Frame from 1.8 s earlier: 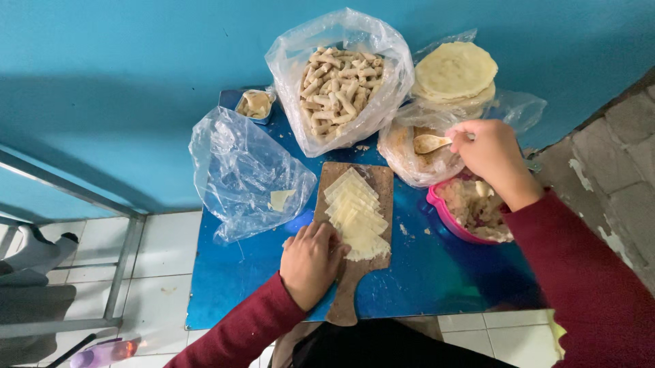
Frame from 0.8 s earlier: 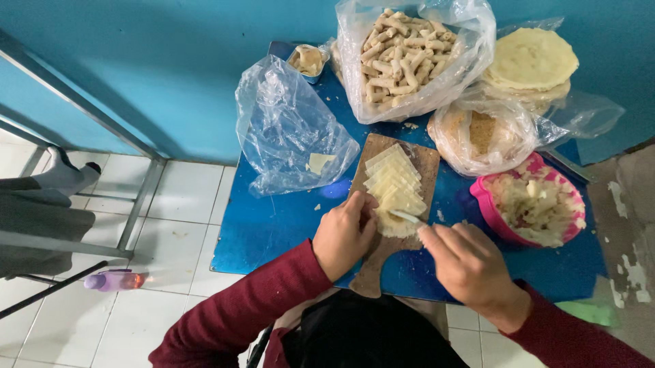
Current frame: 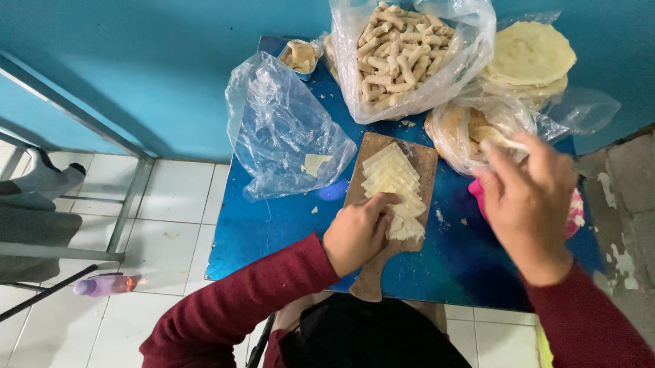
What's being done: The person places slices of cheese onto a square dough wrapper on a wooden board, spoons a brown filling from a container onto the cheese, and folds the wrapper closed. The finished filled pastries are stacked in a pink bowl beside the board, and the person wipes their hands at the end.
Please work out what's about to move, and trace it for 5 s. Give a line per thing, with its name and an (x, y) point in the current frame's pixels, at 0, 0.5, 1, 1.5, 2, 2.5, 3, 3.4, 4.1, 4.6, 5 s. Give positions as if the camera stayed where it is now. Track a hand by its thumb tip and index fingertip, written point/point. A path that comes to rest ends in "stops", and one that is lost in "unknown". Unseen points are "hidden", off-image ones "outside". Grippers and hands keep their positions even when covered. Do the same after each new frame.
white plastic spoon: (499, 141) (496, 129) stops
thin dough wrapper: (405, 225) (398, 223) (402, 222) (403, 219) (397, 214) (397, 213) (398, 206) (398, 203) (404, 174) hidden hidden
left hand: (388, 218)/(396, 201) (385, 216)/(390, 198) (386, 224)/(389, 213) (389, 221)/(390, 205) (388, 203)/(393, 193) (387, 200)/(390, 195) (384, 204)/(391, 190) (383, 201)/(391, 188) (381, 197)/(380, 163) (375, 197)/(376, 163) (376, 199)/(376, 169)
right hand: (485, 176)/(492, 155) (411, 227)/(415, 220) (413, 223)/(405, 209) (405, 223)/(410, 210) (416, 208)/(406, 195) (406, 200)/(407, 192) (413, 203)/(407, 188) (408, 195)/(408, 186) (404, 174)/(406, 162) (447, 81)/(446, 62) (499, 132)/(503, 116)

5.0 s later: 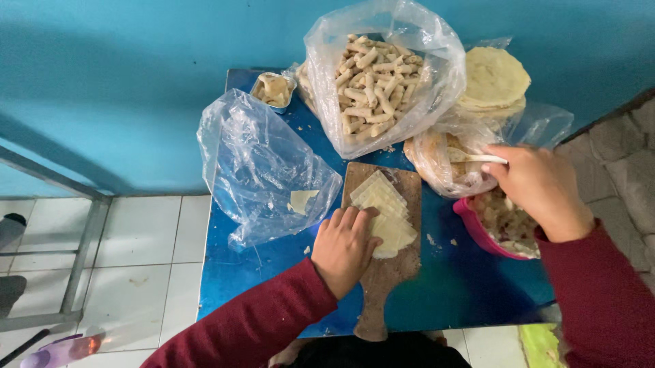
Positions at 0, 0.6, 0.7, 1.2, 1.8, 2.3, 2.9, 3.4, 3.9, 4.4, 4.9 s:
white plastic spoon: (475, 157) (472, 149) (472, 151) (474, 158) (483, 162) (464, 197) (410, 241) (475, 176) (475, 165) stops
small dough wrapper scrap: (302, 200) (310, 194) (310, 198) (343, 217) (390, 243) hidden hidden hidden hidden hidden hidden
left hand: (379, 242)/(375, 212) (314, 198)/(311, 193) (308, 203)/(303, 197) (318, 193)/(309, 189) (390, 251)/(400, 234) (381, 252)/(390, 238) (374, 250)/(364, 248) (374, 248)/(366, 243) (382, 249)/(374, 241) (390, 238)/(392, 231) (391, 246)/(387, 239)
right hand: (486, 164)/(487, 148) (490, 149)/(491, 154) (489, 149)/(494, 153) (495, 150)/(501, 148) (519, 158)/(522, 162) (507, 199)/(499, 198) (446, 253)/(438, 243) (501, 202)/(502, 192) (410, 237)/(418, 233) (414, 239)/(418, 230) (411, 239)/(411, 223)

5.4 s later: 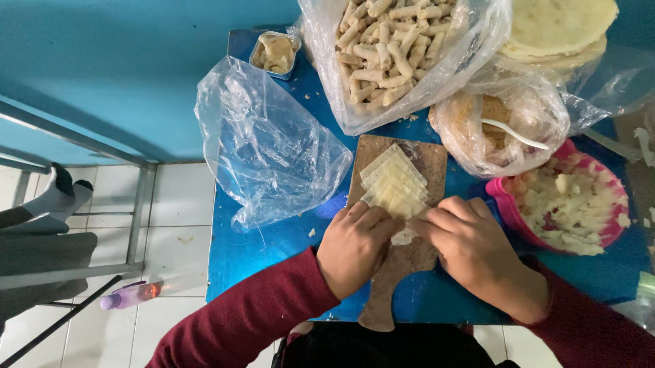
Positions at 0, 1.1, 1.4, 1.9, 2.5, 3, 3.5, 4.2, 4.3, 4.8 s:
white plastic spoon: (513, 133) (513, 133) (513, 133) (513, 133) (513, 133) (513, 133) (513, 133) (516, 121) (518, 118) (525, 118)
thin dough wrapper: (404, 226) (406, 223) (402, 223) (402, 217) (400, 211) (391, 203) (415, 212) hidden hidden hidden
left hand: (385, 243)/(400, 224) (386, 236)/(393, 221) (390, 230)/(393, 218) (388, 227)/(394, 215) (386, 219)/(389, 208) (380, 214)/(384, 187) (405, 220)/(408, 200) (424, 135)/(406, 92) (400, 138)/(399, 98) (415, 186)/(415, 161)
right hand: (431, 240)/(415, 221) (414, 227)/(412, 217) (413, 226)/(410, 216) (415, 219)/(414, 212) (406, 214)/(407, 207) (415, 215)/(400, 197) (422, 202)/(419, 183) (543, 137)/(546, 123) (537, 132)/(537, 121) (578, 120)/(568, 114)

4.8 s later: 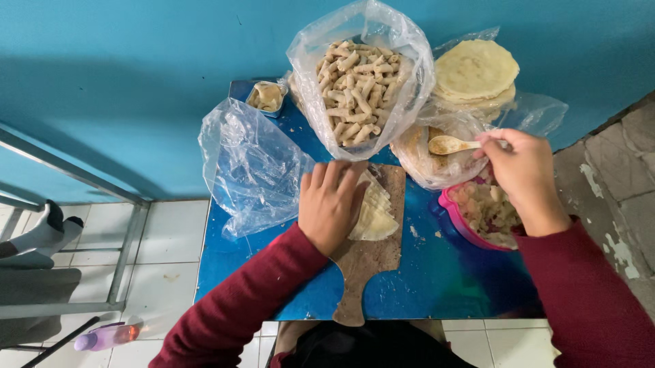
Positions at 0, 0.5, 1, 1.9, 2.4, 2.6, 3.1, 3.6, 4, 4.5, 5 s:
white plastic spoon: (457, 145) (409, 201) (413, 197) (453, 156) stops
thin dough wrapper: (374, 221) (374, 221) (374, 221) (372, 215) (373, 217) (372, 219) (367, 212) (364, 212) (365, 208) (361, 208) (359, 208)
left hand: (364, 187)/(362, 167) (352, 233)/(338, 225) (346, 227)/(339, 222) (358, 217)/(364, 198) (360, 235)/(366, 219) (367, 238)/(362, 219) (357, 224)/(358, 216) (358, 225)/(355, 215) (352, 219)/(354, 207) (350, 217)/(354, 208) (347, 216)/(349, 208)
right hand: (484, 141)/(478, 137) (436, 194)/(428, 191) (435, 215)/(424, 205) (384, 220)/(391, 207) (384, 232)/(381, 216) (379, 220)/(381, 216) (372, 216)/(377, 210) (376, 219)/(374, 211) (377, 211)/(375, 202) (374, 210)/(371, 203) (372, 214)/(365, 205)

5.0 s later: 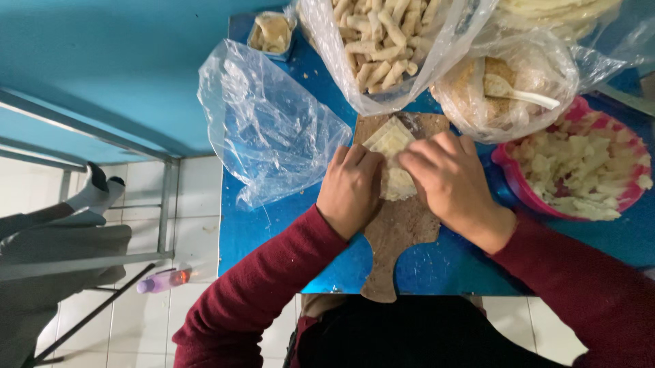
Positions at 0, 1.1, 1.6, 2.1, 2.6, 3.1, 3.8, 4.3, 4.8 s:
white plastic spoon: (518, 94) (518, 94) (518, 94) (519, 78) (540, 71) (444, 142) (522, 93) (545, 69) (439, 150)
thin dough wrapper: (392, 163) (405, 159) (434, 146) hidden hidden hidden hidden hidden hidden
left hand: (377, 173)/(380, 164) (398, 177)/(398, 160) (404, 156)/(424, 134) (406, 171)/(387, 163) (390, 184)/(371, 177) (387, 182)/(375, 171) (381, 176)/(379, 164) (384, 182)/(385, 162) (382, 179)/(383, 157)
right hand: (407, 170)/(400, 159) (423, 153)/(421, 138) (562, 104)/(578, 100) (532, 95)/(532, 85) (602, 65)/(586, 63) (478, 146)/(465, 143) (540, 125)/(531, 125) (607, 68)/(590, 65) (468, 158)/(457, 155)

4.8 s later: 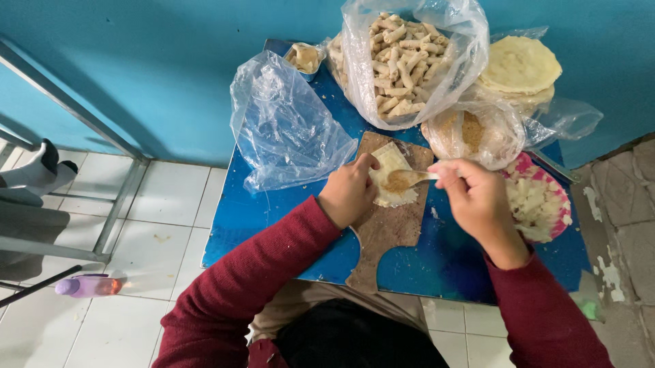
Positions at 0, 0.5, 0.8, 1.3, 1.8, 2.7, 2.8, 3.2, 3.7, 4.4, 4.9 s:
white plastic spoon: (413, 178) (411, 176) (422, 171) (488, 146) stops
thin dough wrapper: (395, 187) (395, 187) (395, 187) (399, 186) (399, 188) (396, 189) (396, 190) (396, 170) (395, 190) (395, 183) (394, 178)
left hand: (371, 184)/(375, 166) (374, 182)/(377, 167) (375, 181)/(379, 167) (387, 181)/(392, 169) (387, 190)/(389, 173) (383, 196)/(388, 185) (386, 193)/(389, 185) (386, 174)/(385, 164) (384, 193)/(386, 184) (384, 186)/(387, 180) (385, 180)/(385, 173)
right hand: (442, 169)/(434, 168) (436, 171)/(431, 169) (454, 162)/(445, 161) (484, 157)/(503, 132) (409, 194)/(414, 190) (402, 195)/(405, 187) (400, 201)/(405, 189) (405, 173)/(411, 167) (405, 187)/(404, 185) (402, 186)/(401, 181) (403, 178)/(401, 175)

